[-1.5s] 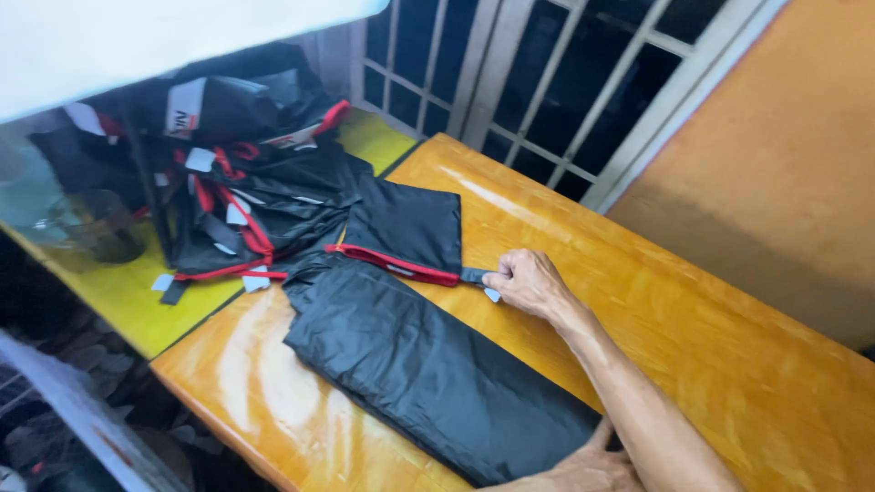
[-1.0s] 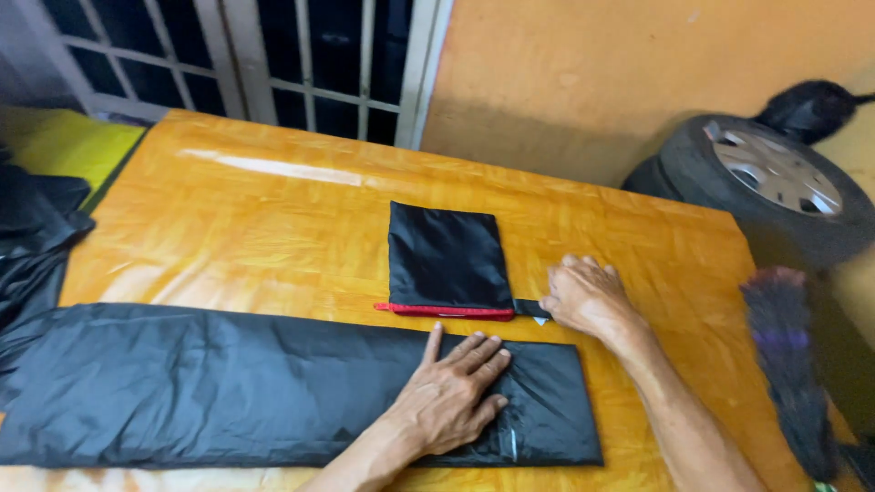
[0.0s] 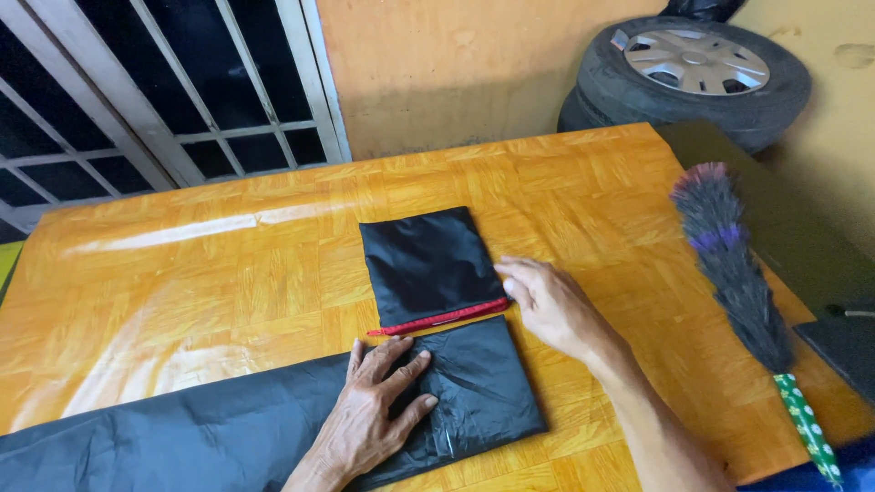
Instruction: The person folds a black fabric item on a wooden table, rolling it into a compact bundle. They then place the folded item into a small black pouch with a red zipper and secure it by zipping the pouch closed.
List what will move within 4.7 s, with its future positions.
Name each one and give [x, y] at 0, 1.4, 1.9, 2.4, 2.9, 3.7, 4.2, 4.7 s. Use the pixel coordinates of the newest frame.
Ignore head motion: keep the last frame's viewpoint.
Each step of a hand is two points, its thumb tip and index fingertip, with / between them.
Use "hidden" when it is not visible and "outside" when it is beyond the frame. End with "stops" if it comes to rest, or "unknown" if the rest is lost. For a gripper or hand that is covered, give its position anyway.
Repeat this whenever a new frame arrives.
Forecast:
folded black fabric garment: [260, 430] [240, 445] [228, 453] [269, 441] [255, 434] [241, 442] stops
left hand: [432, 399]/[428, 355] [418, 404]/[410, 360] [406, 422]/[389, 357] [455, 409]/[435, 341] [407, 407]/[426, 353] [422, 405]/[411, 351] stops
right hand: [508, 286]/[495, 269] [443, 404]/[459, 343] [431, 420]/[441, 359] [475, 408]/[480, 349] [438, 407]/[447, 349] [427, 403]/[434, 345] [463, 366]/[481, 318] [466, 358]/[480, 323]

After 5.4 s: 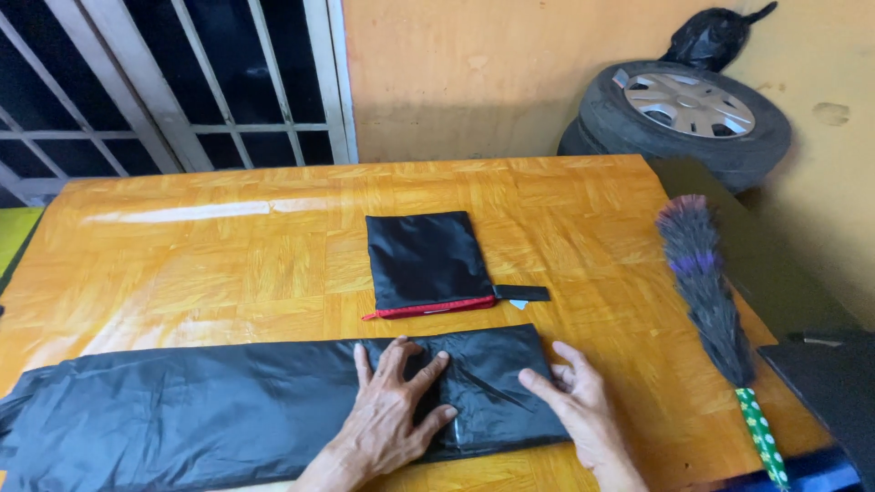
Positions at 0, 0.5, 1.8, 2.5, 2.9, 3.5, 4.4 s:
folded black fabric garment: [273, 410] [299, 411] [247, 416] [300, 391] stops
left hand: [453, 411]/[445, 355] [472, 417]/[471, 362] [376, 375]/[361, 321] [435, 381]/[418, 328] [428, 380]/[415, 331] [423, 378]/[410, 330] [419, 384]/[412, 341]

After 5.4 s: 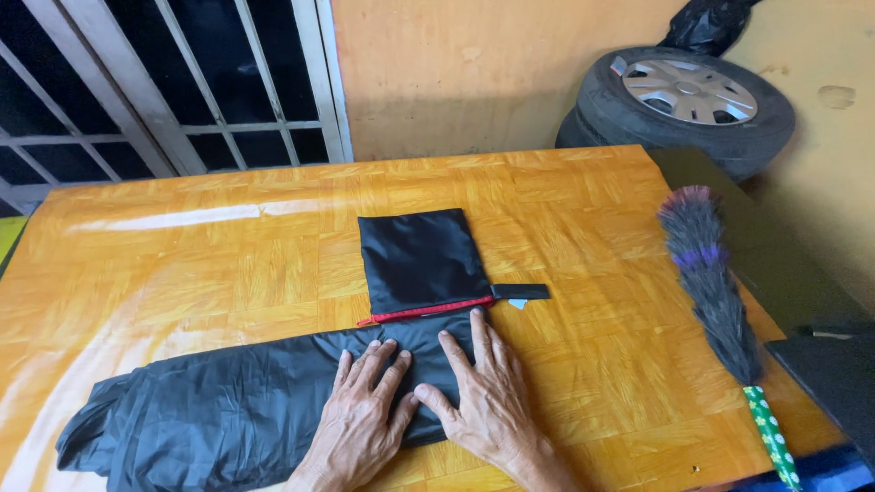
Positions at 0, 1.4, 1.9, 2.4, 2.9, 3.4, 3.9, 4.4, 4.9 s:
folded black fabric garment: [280, 407] [282, 405] [285, 405] [283, 407] [285, 407] [285, 405] [299, 407] stops
left hand: [417, 396]/[409, 355] [415, 402]/[408, 349] [416, 402]/[409, 350] [416, 402]/[409, 351] [421, 407]/[411, 356] [420, 410]/[408, 353] [412, 419]/[407, 355] stops
right hand: [421, 391]/[440, 334] [425, 393]/[449, 329] [424, 395]/[449, 332] [425, 395]/[449, 329] [424, 398]/[450, 332] [424, 395]/[463, 315] [427, 400]/[463, 314] [413, 376]/[409, 338] [406, 387]/[404, 337]

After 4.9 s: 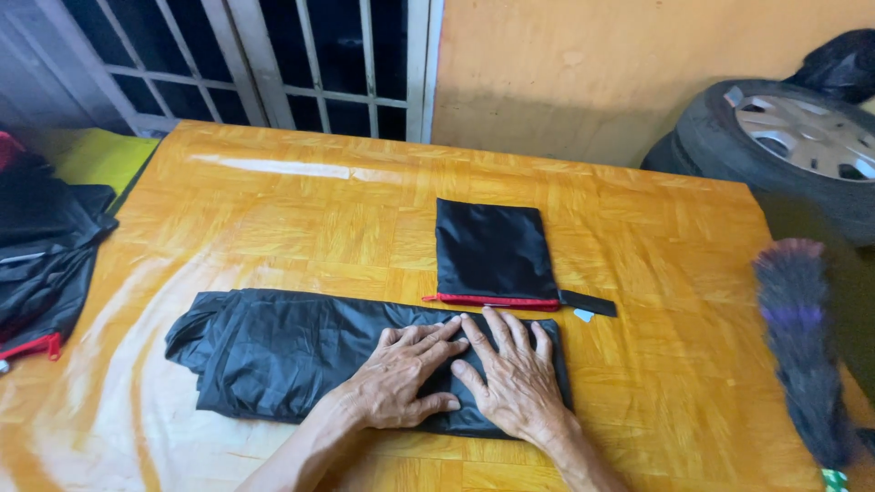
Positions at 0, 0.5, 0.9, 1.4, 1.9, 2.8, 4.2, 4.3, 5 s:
folded black fabric garment: [358, 355] [376, 363] [379, 363] [385, 363] [441, 378] [446, 372] [442, 366] [443, 368] [449, 371]
left hand: [460, 403]/[468, 342] [352, 401]/[330, 394] [294, 421]/[240, 414] [316, 364]/[276, 352] [331, 406]/[365, 342] [447, 365]/[459, 321] [462, 371]/[467, 314] stops
right hand: [457, 368]/[465, 319] [453, 370]/[463, 318] [454, 370]/[463, 318] [454, 372]/[465, 321] [452, 372]/[464, 322] [463, 372]/[466, 319] [457, 363]/[462, 318] [458, 363]/[464, 317] [489, 347]/[533, 324]

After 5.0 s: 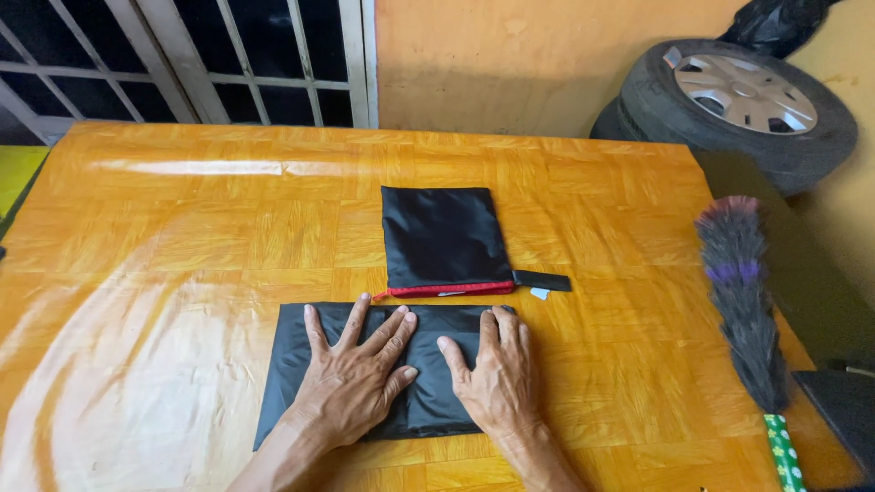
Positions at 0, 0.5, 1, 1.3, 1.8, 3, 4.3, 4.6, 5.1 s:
folded black fabric garment: [403, 372] [400, 369] [377, 364] [344, 363] [345, 355] [380, 396] [415, 404] [421, 440] [405, 397]
left hand: [415, 369]/[416, 314] [406, 368]/[406, 315] [359, 358]/[376, 295] [325, 322]/[325, 293] [324, 319]/[311, 290] [339, 384]/[287, 315] [396, 411]/[356, 376] [411, 414]/[365, 352] [396, 378]/[374, 314]
right hand: [443, 340]/[486, 310] [549, 360]/[474, 348] [403, 400]/[444, 368] [373, 431]/[362, 345] [344, 423]/[349, 343] [419, 400]/[448, 318] [320, 456]/[347, 408] [323, 352]/[349, 349] [404, 375]/[415, 329]

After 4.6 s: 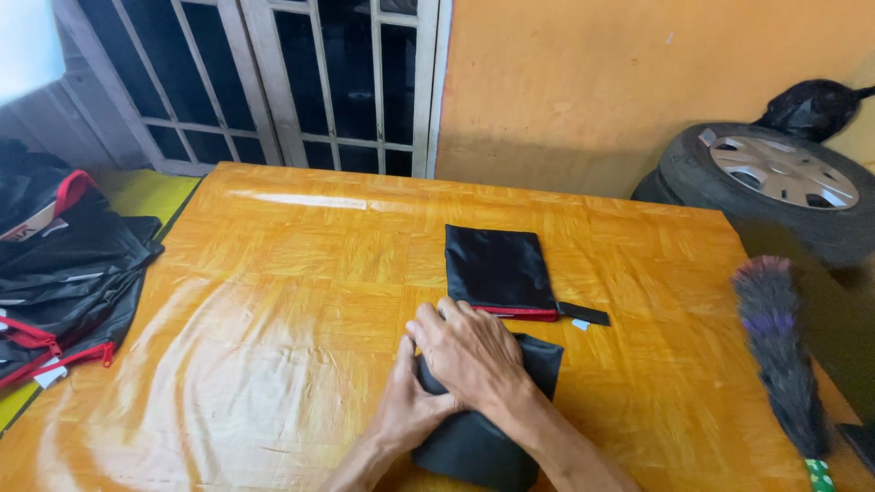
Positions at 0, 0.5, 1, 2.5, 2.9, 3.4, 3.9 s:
folded black fabric garment: [481, 413] [466, 384] [469, 385] [503, 377] [501, 417] [492, 398] [489, 398]
left hand: [475, 391]/[438, 341] [461, 367]/[444, 316] [452, 350]/[447, 316] [533, 452]/[471, 387] [477, 399]/[459, 338] [464, 317]/[453, 309] [503, 386]/[499, 338]
right hand: [413, 330]/[431, 331] [467, 365]/[478, 329] [463, 371]/[477, 331] [522, 406]/[520, 399] [530, 424]/[534, 389] [521, 354]/[518, 329] [515, 345]/[531, 326]

